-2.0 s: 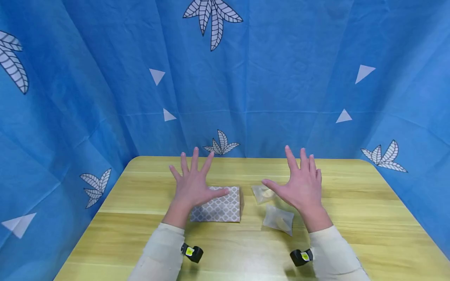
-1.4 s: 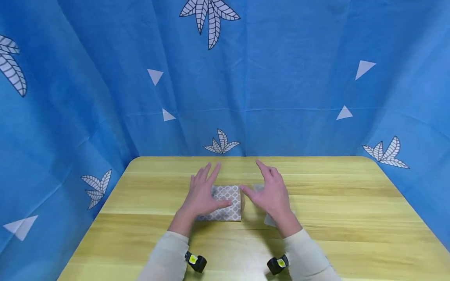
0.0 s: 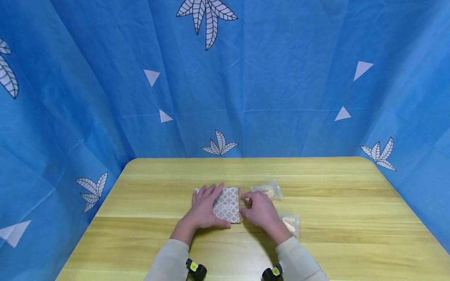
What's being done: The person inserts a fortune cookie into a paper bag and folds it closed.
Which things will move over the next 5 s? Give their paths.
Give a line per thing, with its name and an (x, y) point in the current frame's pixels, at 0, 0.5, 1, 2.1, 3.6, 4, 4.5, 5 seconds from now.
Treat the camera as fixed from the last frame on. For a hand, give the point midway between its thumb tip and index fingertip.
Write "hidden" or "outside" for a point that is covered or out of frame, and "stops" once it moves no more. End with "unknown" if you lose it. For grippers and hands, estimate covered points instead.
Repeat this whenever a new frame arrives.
right hand: (242, 203) (239, 204) (235, 205) (236, 200) (270, 200) (282, 211) (285, 217) (291, 223)

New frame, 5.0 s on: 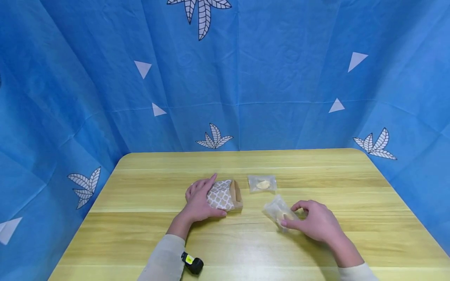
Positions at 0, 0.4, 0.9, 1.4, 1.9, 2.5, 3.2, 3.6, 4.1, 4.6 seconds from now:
wrapped fortune cookie: (280, 213) (279, 216) (280, 215) (279, 214) (271, 207) (252, 198) (246, 194) (242, 194) (237, 196) (236, 196)
right hand: (286, 215) (288, 219) (283, 212) (283, 212) (274, 206) (256, 197) (250, 191) (246, 191) (241, 192) (245, 192)

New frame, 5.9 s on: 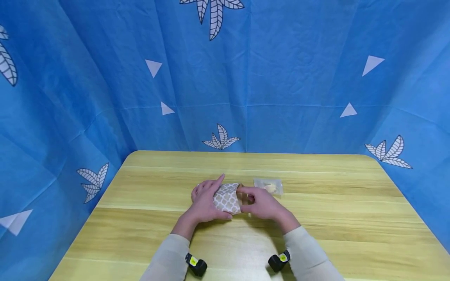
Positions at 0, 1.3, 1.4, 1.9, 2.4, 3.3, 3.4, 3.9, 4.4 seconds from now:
right hand: (238, 199) (274, 187) (274, 188) (280, 185) (278, 182) (271, 188) (271, 188) (273, 188) (267, 193)

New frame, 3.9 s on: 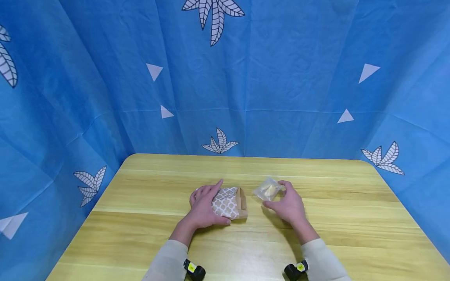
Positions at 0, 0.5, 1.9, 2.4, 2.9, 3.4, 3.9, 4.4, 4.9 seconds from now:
wrapped fortune cookie: (269, 190) (263, 194) (250, 202) (247, 203) (245, 203) (242, 203) stops
right hand: (272, 192) (266, 197) (254, 203) (251, 203) (248, 204) (243, 203) (250, 202) stops

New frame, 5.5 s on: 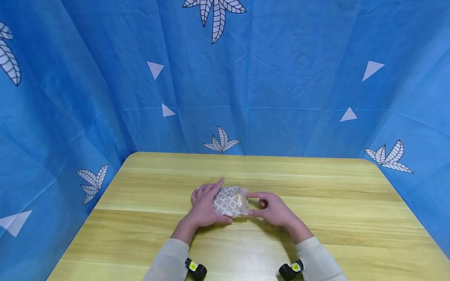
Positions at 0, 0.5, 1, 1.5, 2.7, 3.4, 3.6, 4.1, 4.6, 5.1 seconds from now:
patterned paper bag: (224, 202) (225, 202) (226, 202) (226, 202) (227, 203) (225, 218) (226, 218) (233, 216) (241, 209) (244, 207)
left hand: (230, 198) (231, 197) (231, 197) (232, 197) (236, 197) (228, 189) (226, 189) (230, 186) (235, 184) (237, 182)
right hand: (248, 203) (245, 203) (246, 202) (241, 202) (239, 201) (250, 199) (247, 197) (251, 191) (254, 184) (255, 186)

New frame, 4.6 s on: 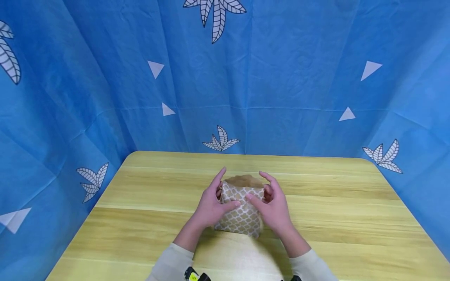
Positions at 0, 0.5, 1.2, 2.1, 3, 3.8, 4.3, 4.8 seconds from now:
left hand: (234, 183) (236, 180) (238, 184) (238, 186) (235, 180) (234, 184) (236, 191) (241, 196)
right hand: (253, 183) (255, 184) (252, 187) (252, 189) (258, 188) (263, 190) (259, 194) (255, 196)

